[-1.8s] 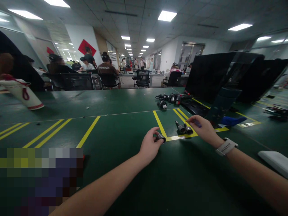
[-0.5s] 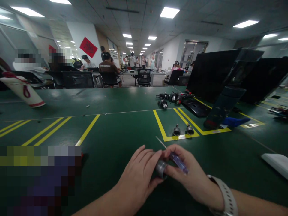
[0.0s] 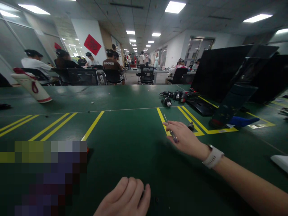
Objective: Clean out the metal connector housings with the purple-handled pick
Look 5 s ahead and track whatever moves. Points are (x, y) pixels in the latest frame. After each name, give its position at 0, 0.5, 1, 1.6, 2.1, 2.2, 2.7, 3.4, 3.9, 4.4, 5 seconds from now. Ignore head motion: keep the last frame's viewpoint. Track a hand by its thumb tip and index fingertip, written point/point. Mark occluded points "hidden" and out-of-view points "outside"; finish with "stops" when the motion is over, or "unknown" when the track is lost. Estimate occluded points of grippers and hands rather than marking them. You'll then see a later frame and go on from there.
purple-handled pick: (172, 133) (174, 134) (168, 167) (167, 173) (170, 187) (168, 193) (146, 194) (185, 188) (172, 175) (168, 165) (167, 205)
metal connector housing: (154, 174) (141, 184) (128, 167) (130, 171) (132, 170) (133, 171) (132, 178) (131, 175) (132, 175) stops
right hand: (169, 139)/(165, 135) (172, 134)/(167, 131) (155, 173)/(156, 182) (153, 178)/(155, 185) (158, 190)/(149, 194) (156, 194)/(146, 196) (149, 212)/(145, 214) (164, 190)/(164, 203) (159, 179)/(172, 200) (156, 176)/(164, 187) (154, 202)/(146, 204)

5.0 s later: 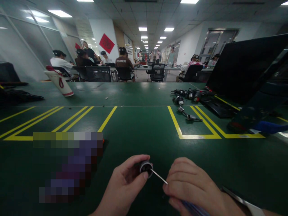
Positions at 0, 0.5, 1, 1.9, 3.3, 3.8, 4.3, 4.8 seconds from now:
purple-handled pick: (184, 202) (160, 182) (160, 184) (160, 186) (163, 194) (166, 193) (170, 192) (174, 190)
metal connector housing: (146, 169) (147, 170) (146, 171) (147, 171) (148, 178) (146, 175) (148, 176) (147, 174)
left hand: (149, 172)/(150, 159) (150, 170)/(151, 160) (148, 170)/(152, 160) (149, 173)/(152, 161) (145, 172)/(156, 164) (147, 171)/(156, 162) (147, 173)/(156, 163) (147, 171)/(154, 161)
right hand: (170, 196)/(162, 196) (164, 203)/(160, 202) (164, 205)/(159, 201) (163, 208)/(159, 203) (168, 210)/(161, 212) unknown

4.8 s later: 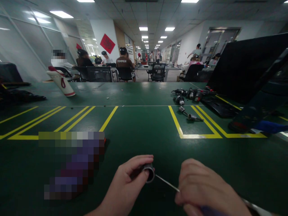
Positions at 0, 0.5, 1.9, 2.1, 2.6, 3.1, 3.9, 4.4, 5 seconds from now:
purple-handled pick: (175, 188) (183, 167) (176, 198) (158, 185) (157, 189) (157, 188) (207, 123) (210, 116) (195, 116)
metal connector housing: (148, 172) (146, 165) (147, 168) (147, 168) (147, 170) (144, 164) (163, 125) (182, 120) (186, 121)
left hand: (148, 169)/(155, 160) (147, 168)/(150, 154) (150, 173)/(149, 161) (148, 171)/(149, 162) (145, 171)/(152, 165) (143, 163)/(150, 159) (166, 119)/(164, 117) (186, 118)/(184, 114) (178, 125)/(176, 117)
right hand: (185, 198)/(176, 206) (169, 175)/(173, 185) (168, 201)/(160, 200) (164, 208)/(159, 207) outside/(157, 211) (167, 211)/(157, 205) (197, 120)/(193, 121) (201, 113)/(201, 110) (190, 115)/(190, 111)

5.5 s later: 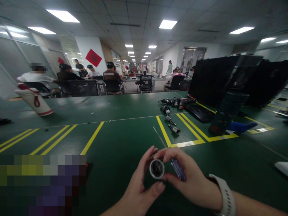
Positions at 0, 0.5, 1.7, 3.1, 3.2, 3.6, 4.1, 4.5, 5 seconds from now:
purple-handled pick: (175, 164) (168, 169) (166, 192) (166, 196) (166, 197) (167, 197) (165, 196) (165, 198) (167, 197)
metal connector housing: (157, 169) (132, 173) (136, 184) (135, 185) (134, 185) (135, 184) (133, 185) (135, 186) (134, 184)
left hand: (161, 183)/(153, 150) (140, 173)/(137, 168) (143, 178)/(140, 187) stops
right hand: (164, 173)/(165, 163) (167, 162)/(157, 174) (154, 195)/(156, 200) (153, 198)/(156, 206) (153, 199)/(155, 208) (154, 200)/(157, 209) stops

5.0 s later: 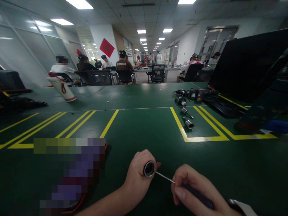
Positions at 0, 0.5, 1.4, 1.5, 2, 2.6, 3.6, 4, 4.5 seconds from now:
purple-handled pick: (188, 188) (187, 191) (192, 187) (190, 191) (194, 188) (189, 183) (189, 184) (191, 191) (218, 190)
metal connector housing: (149, 169) (149, 169) (149, 169) (150, 170) (150, 170) (150, 171) (150, 171) (151, 170) (143, 163)
left hand: (157, 163)/(154, 172) (158, 164)/(155, 171) (161, 167)/(156, 172) (161, 168)/(156, 173) (162, 168)/(156, 174) (163, 170)/(156, 175) (161, 167)/(155, 174) (160, 166)/(155, 172) (158, 166)/(159, 163)
right hand: (175, 190)/(176, 196) (176, 194)/(177, 199) (179, 183)/(180, 197) (177, 186)/(179, 200) (182, 183)/(185, 199) (178, 178)/(178, 194) (178, 177)/(178, 194) (178, 189)/(184, 204) (202, 185)/(203, 203)

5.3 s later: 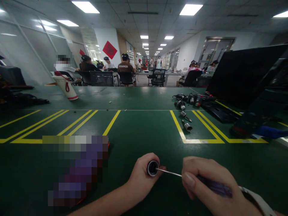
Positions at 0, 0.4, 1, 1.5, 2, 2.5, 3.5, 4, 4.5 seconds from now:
purple-handled pick: (200, 180) (181, 173) (189, 174) (184, 168) (184, 169) (187, 168) (176, 184) (177, 167) (179, 163)
metal connector housing: (153, 168) (154, 171) (153, 170) (154, 171) (152, 169) (152, 168) (150, 161) (148, 158) (149, 160)
left hand: (164, 169)/(158, 171) (161, 169)/(158, 175) (163, 169)/(158, 172) (165, 171)/(159, 173) (165, 170)/(158, 171) (166, 169)/(158, 170) (155, 157)/(153, 163) (154, 155)/(151, 161) (154, 158)/(152, 162)
right hand: (180, 172)/(192, 197) (162, 167)/(174, 185) (169, 166)/(182, 183) (169, 161)/(180, 183) (167, 164)/(178, 183) (168, 162)/(180, 180) (164, 175)/(171, 190) (165, 162)/(172, 178) (165, 158)/(174, 175)

